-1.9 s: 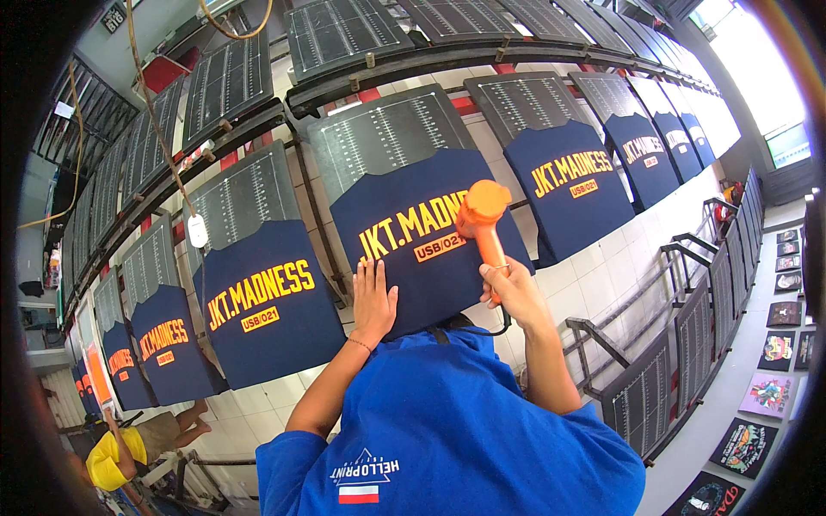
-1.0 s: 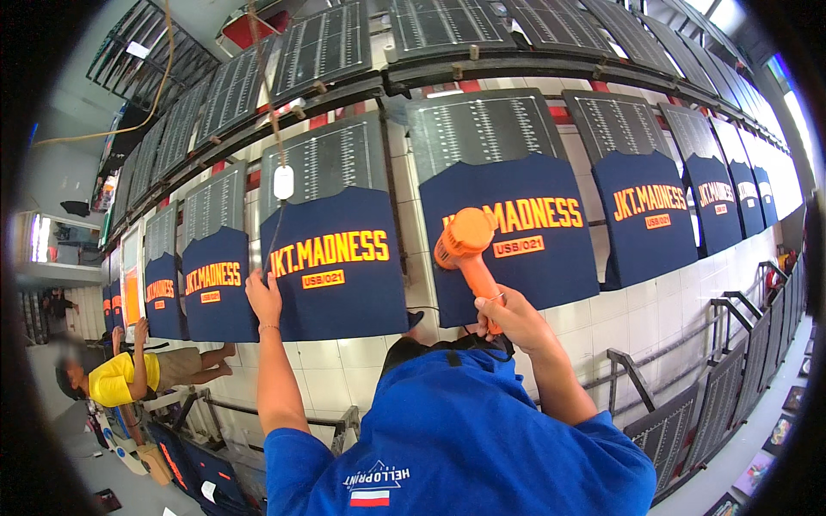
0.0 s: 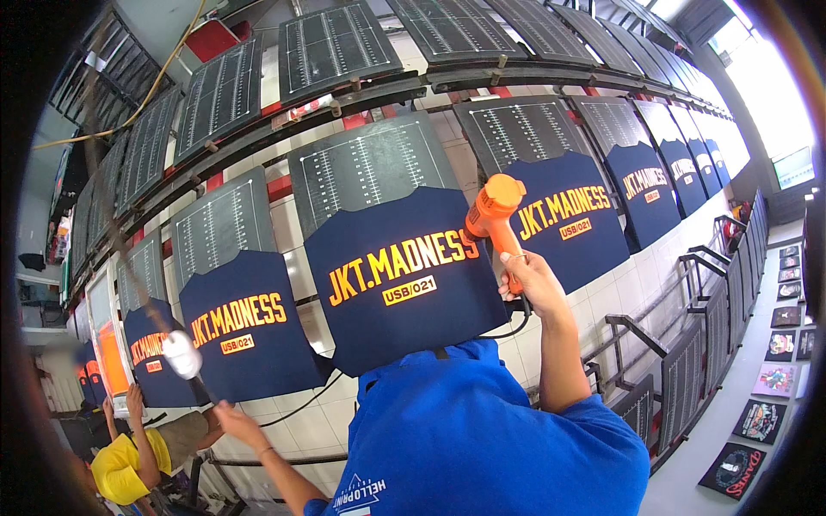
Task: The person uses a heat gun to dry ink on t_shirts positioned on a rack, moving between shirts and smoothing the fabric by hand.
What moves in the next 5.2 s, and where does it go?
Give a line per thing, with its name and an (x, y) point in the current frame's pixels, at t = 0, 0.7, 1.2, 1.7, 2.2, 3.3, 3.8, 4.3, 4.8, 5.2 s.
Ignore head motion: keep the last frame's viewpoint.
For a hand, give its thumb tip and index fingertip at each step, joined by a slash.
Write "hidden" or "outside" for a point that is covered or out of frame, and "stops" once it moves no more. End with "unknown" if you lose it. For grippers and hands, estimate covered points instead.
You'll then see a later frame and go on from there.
orange heat gun: (496, 217) (495, 214) (487, 211) (485, 215) (496, 229) (484, 241) (479, 240) (477, 228) (466, 218) (465, 219)
power cord with white socket: (182, 355) (163, 320) (176, 305) (183, 275) stops
left hand: (224, 402)/(227, 404) (196, 383)/(195, 386) (201, 377)/(193, 377) (226, 296)/(232, 280) (479, 458)/(468, 431) (316, 324)/(330, 319) (319, 324)/(337, 322) (322, 324)/(339, 327) (319, 328)/(335, 340) (319, 328)/(335, 337)
right hand: (505, 255)/(503, 264) (503, 255)/(502, 262) (497, 252)/(495, 259) (492, 258)/(493, 263) (509, 265)/(511, 277) (499, 281)/(498, 287) (491, 285)/(493, 289) (488, 268)/(488, 274) (478, 257)/(479, 262) (478, 257)/(476, 263)

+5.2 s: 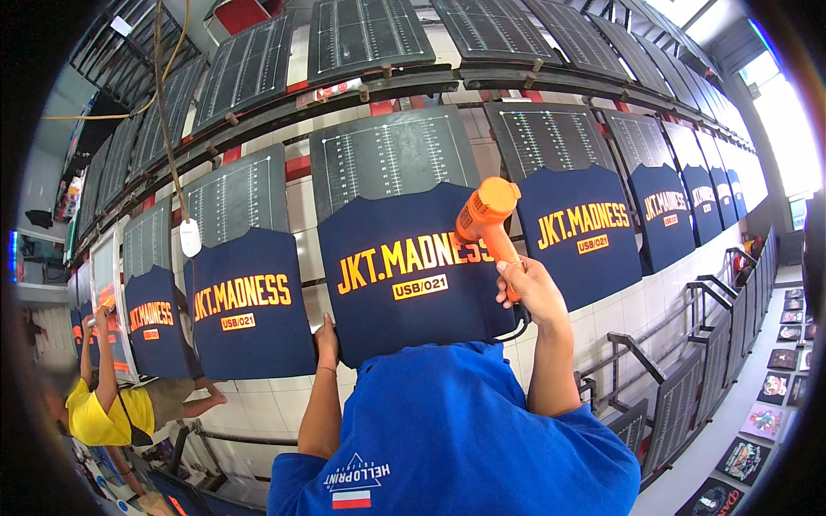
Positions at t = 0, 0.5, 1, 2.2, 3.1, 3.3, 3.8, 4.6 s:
orange heat gun: (489, 222) (475, 219) (474, 221) (486, 252) (463, 252) (461, 251) (460, 238) (460, 223)
left hand: (324, 312)/(339, 323) (326, 315)/(339, 325) (345, 319)/(355, 319) (358, 306)/(359, 303) stops
right hand: (498, 262)/(495, 268) (484, 260)/(484, 266) (482, 263)/(482, 268) (488, 293)/(489, 301) (468, 295)/(471, 300) (464, 294)/(468, 299) (464, 277)/(467, 287) (459, 263)/(462, 271)

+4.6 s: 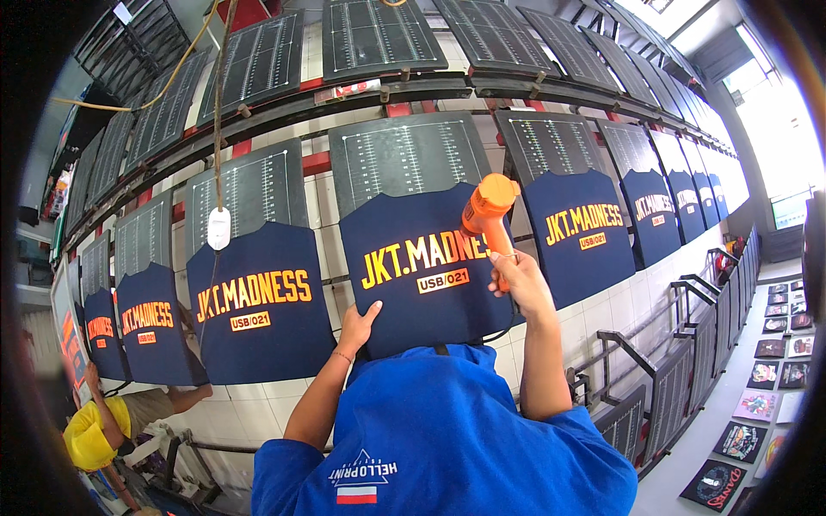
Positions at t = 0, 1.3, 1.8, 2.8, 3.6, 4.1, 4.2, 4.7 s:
orange heat gun: (490, 217) (468, 224) (474, 235) (467, 249) (464, 245) (460, 242) (458, 240) (457, 225)
right hand: (492, 253)/(491, 261) (475, 260)/(477, 270) (482, 275)/(482, 283) (477, 292)/(477, 298) (471, 290)/(470, 295) (466, 286)/(469, 293) (468, 281)/(470, 289) (464, 268)/(466, 276)

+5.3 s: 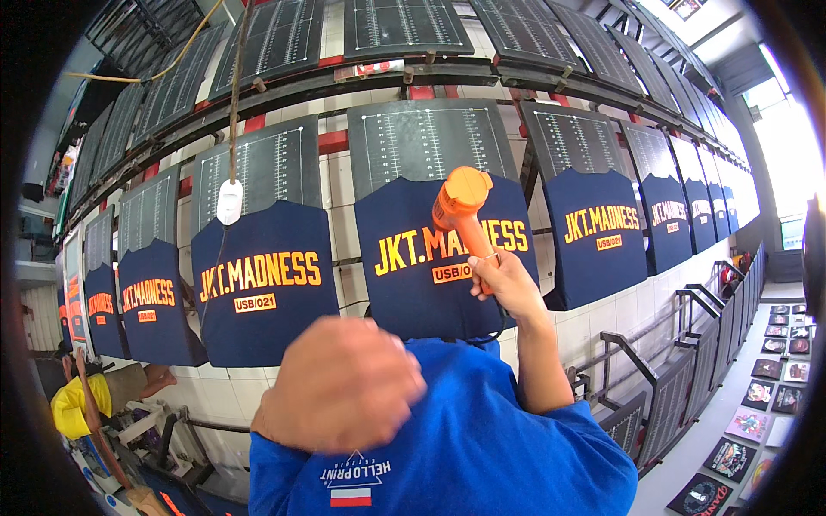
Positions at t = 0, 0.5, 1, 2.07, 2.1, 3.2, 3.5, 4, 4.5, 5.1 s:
orange heat gun: (463, 213) (463, 230) (468, 219) (464, 212) (462, 214) (444, 220) (447, 231) (453, 246) (438, 252) (430, 252)
power cord with white socket: (230, 201) (230, 201) (230, 201) (230, 201) (230, 201) (230, 201) (230, 201) (229, 196) (235, 187) (234, 182)
left hand: (405, 406)/(414, 385) (499, 482)/(490, 472) (303, 284)/(305, 276) (225, 350)/(214, 363) (225, 351)/(214, 364) (227, 350)/(215, 362) (221, 347)/(201, 356) (200, 328)/(202, 336) (198, 322)/(206, 331) (198, 320)/(206, 331)
right hand: (470, 258)/(471, 264) (476, 276)/(477, 283) (476, 264)/(477, 271) (468, 258)/(470, 265) (467, 258)/(469, 266) (453, 266)/(456, 270) (460, 274)/(462, 282) (458, 290)/(462, 298) (440, 298)/(444, 304) (437, 298)/(439, 307)

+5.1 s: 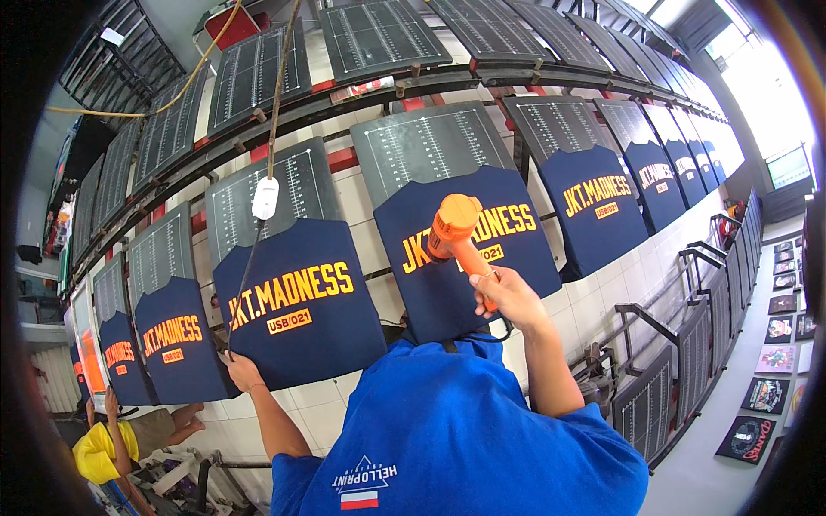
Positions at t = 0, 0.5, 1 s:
orange heat gun: (458, 237) (453, 228) (448, 214)
right hand: (472, 277)/(474, 286) (467, 267)/(472, 277) (459, 250)/(463, 259)

